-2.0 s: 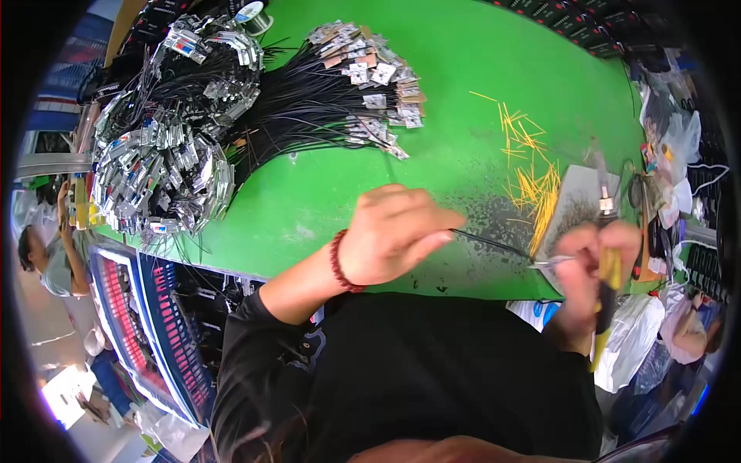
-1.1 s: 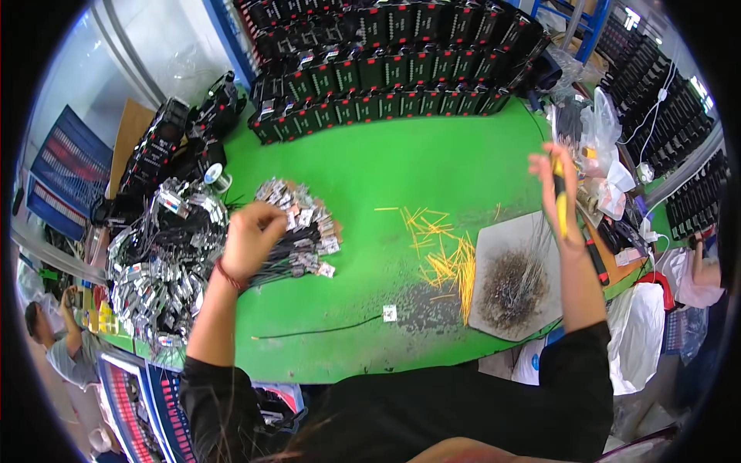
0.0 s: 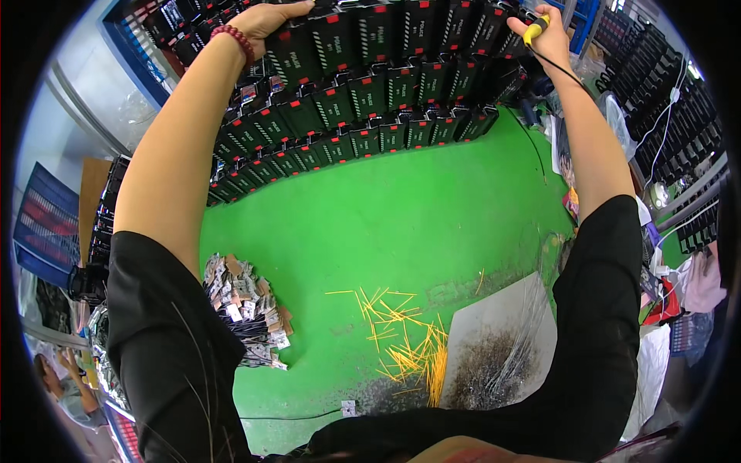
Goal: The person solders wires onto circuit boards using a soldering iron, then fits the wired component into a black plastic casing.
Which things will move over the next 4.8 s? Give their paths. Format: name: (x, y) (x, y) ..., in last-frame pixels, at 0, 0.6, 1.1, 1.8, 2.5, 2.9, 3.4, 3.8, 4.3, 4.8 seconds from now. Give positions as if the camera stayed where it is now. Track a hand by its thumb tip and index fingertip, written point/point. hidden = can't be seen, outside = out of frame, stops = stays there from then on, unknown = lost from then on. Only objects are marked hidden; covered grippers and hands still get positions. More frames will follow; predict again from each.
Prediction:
yellow and black soldering iron: (537, 28) (556, 168) (514, 226) (631, 249) (411, 428) (378, 421) outside (639, 449) (559, 410) (554, 406)
row of black plastic casings: (396, 32) (374, 130) (382, 176) (390, 263) stops
short yellow wires: hidden hidden hidden hidden hidden hidden hidden hidden (357, 360) (350, 379)
left hand: (299, 7)/(302, 17) (265, 187)/(249, 187) (320, 241)/(301, 244) (304, 264)/(289, 251) (291, 416)/(289, 414) (318, 408)/(316, 403) (405, 353)/(405, 346) (393, 354)/(391, 352) (350, 361)/(347, 358) (339, 383)/(338, 381)
right hand: (511, 19)/(536, 10) (512, 144)/(564, 118) (486, 212)/(523, 191) (628, 217)/(632, 201) (390, 414)/(384, 414) (370, 410)/(357, 407) (568, 440)/(580, 416) (646, 427)/(655, 399) (553, 397)/(556, 387) (546, 392)/(548, 386)

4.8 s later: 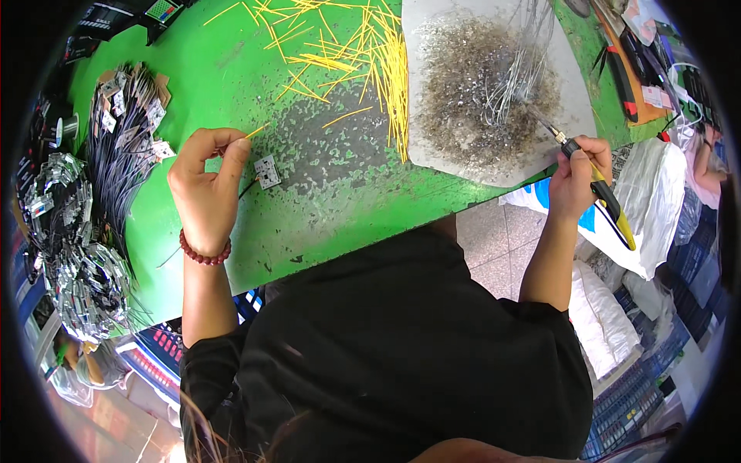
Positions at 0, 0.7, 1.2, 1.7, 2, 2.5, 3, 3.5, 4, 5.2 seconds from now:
yellow and black soldering iron: (591, 174) (417, 196) (370, 194) (358, 200) (373, 200) (380, 204) (360, 189) stops
small white circuit board with black cable: (267, 171) (267, 171) (267, 171) (267, 171) (267, 171) (274, 168) (283, 150) (284, 141) (298, 150) (298, 150)
short yellow wires: (255, 132) (231, 220) (221, 216) (221, 215) (221, 215) (212, 224) (214, 214) (215, 206) (212, 223) (217, 208)
left hand: (239, 142)/(236, 140) (257, 204)/(249, 208) (256, 196)/(252, 202) unknown
right hand: (576, 148)/(577, 139) (396, 197)/(407, 171) (342, 194)/(355, 170) (329, 203)/(345, 175) (348, 203)/(360, 172) (355, 208)/(366, 180) (336, 196)/(344, 162) (339, 192)/(348, 164) (341, 192)/(352, 160) (338, 195)/(350, 168)

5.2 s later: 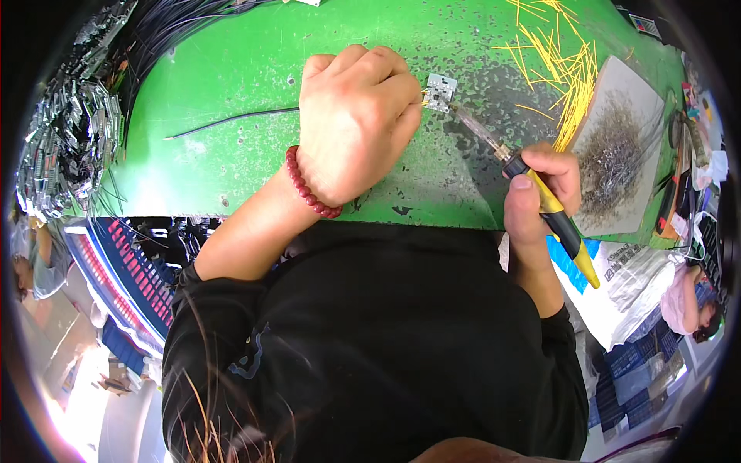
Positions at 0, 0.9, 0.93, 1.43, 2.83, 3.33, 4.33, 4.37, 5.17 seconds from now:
yellow and black soldering iron: (536, 188) (532, 164) (532, 158) (485, 175) hidden hidden (516, 140) (511, 140) (531, 159)
short yellow wires: (417, 104) hidden hidden hidden (399, 140) (399, 140) (399, 140) (399, 140) hidden
chrome component with black wires: hidden hidden hidden hidden (171, 188) hidden (200, 87) (202, 91) (191, 98)
left hand: (406, 98)/(407, 102) (407, 100)/(404, 101) (407, 101)/(403, 103) (407, 140)/(402, 135) unknown
right hand: (509, 177)/(528, 159) (498, 161)/(521, 130) (490, 154)/(514, 120) (457, 142)/(458, 110) unknown

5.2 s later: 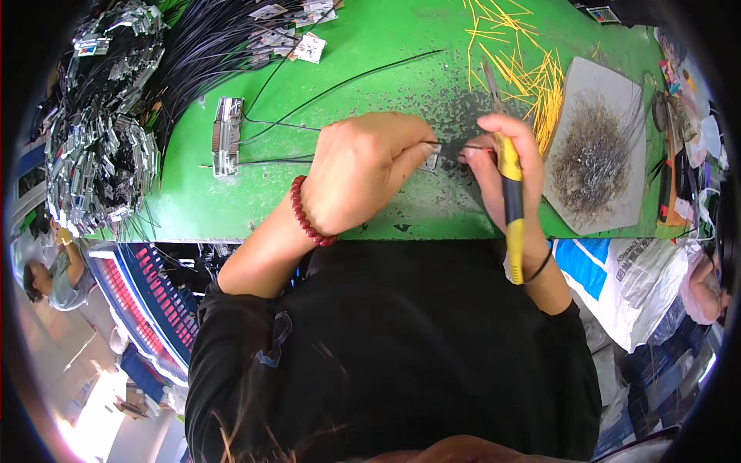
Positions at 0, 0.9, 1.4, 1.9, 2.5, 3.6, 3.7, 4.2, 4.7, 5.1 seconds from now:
yellow and black soldering iron: (508, 168) (517, 187) (523, 181) (640, 251) (629, 239) (633, 239) (622, 240) (546, 190) stops
left hand: (423, 148)/(424, 140) (429, 156)/(426, 155) (426, 169)/(427, 162) (413, 139)/(415, 138) (416, 128)/(417, 125) (423, 130)/(421, 127) (431, 135)/(427, 131) stops
right hand: (467, 148)/(479, 121) (467, 168)/(495, 140) (488, 156)/(503, 126) (642, 234)/(645, 221) (626, 217)/(627, 215) (634, 232)/(633, 225) (620, 228)/(619, 218) (518, 178)/(538, 166) (510, 178)/(531, 166) (520, 178)/(537, 166)

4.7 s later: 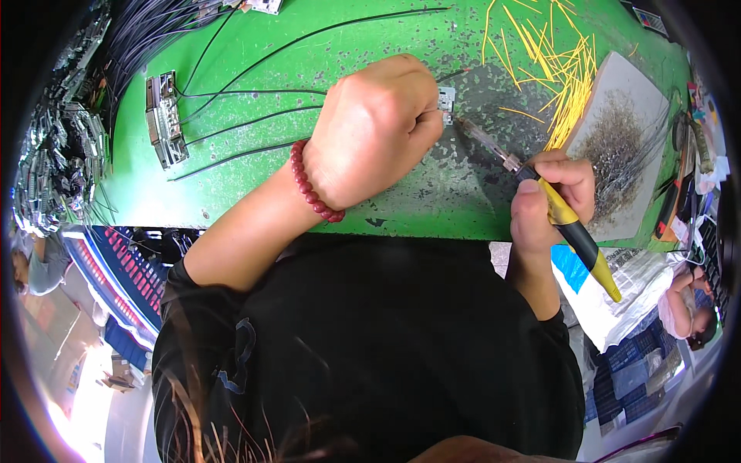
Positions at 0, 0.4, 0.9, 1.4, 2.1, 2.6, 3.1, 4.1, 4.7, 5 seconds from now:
yellow and black soldering iron: (549, 199) (555, 199) (550, 192) (557, 203) (561, 155) (556, 201) (561, 181) (593, 186) (564, 177) (568, 174)
left hand: (424, 108)/(419, 109) (424, 106)/(421, 105) (421, 101)/(417, 100) (423, 101)/(417, 102) (439, 133)/(444, 119) (441, 129)/(437, 123) (443, 136)/(441, 133) (435, 99)/(430, 95) (430, 99)/(429, 96) (429, 97)/(428, 96)
right hand: (516, 181)/(543, 170) (528, 184)/(551, 171) (519, 174)/(544, 164) (537, 191)/(560, 175) (496, 106)/(532, 74) (489, 150)/(539, 133) (496, 143)/(541, 108) (590, 166)/(565, 109) (527, 162)/(539, 146) (539, 159)/(546, 146)

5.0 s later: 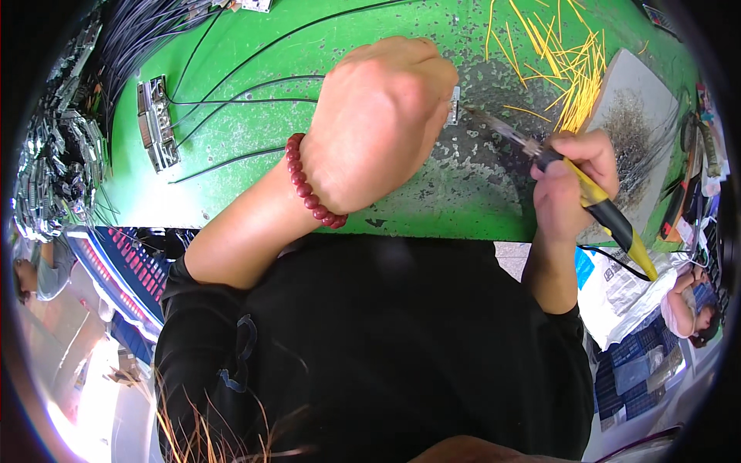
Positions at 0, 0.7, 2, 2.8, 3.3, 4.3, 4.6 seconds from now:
yellow and black soldering iron: (575, 178) (573, 181) (597, 193) (570, 186) (548, 139) (501, 177) (532, 186)
chrome component with black wires: (157, 124) (157, 124) (157, 124) (142, 135) (132, 161) (126, 148) (129, 147)
left hand: (431, 95)/(431, 94) (433, 89)/(426, 89) (411, 35)/(405, 20) outside (423, 161)/(437, 147) (420, 127)/(413, 121) (414, 123)/(406, 121)
right hand: (546, 161)/(554, 147) (541, 154)/(553, 143) (580, 187)/(602, 148) (543, 146)/(551, 128) (492, 84)/(525, 49) (454, 120)/(468, 108) (462, 137)/(502, 111)

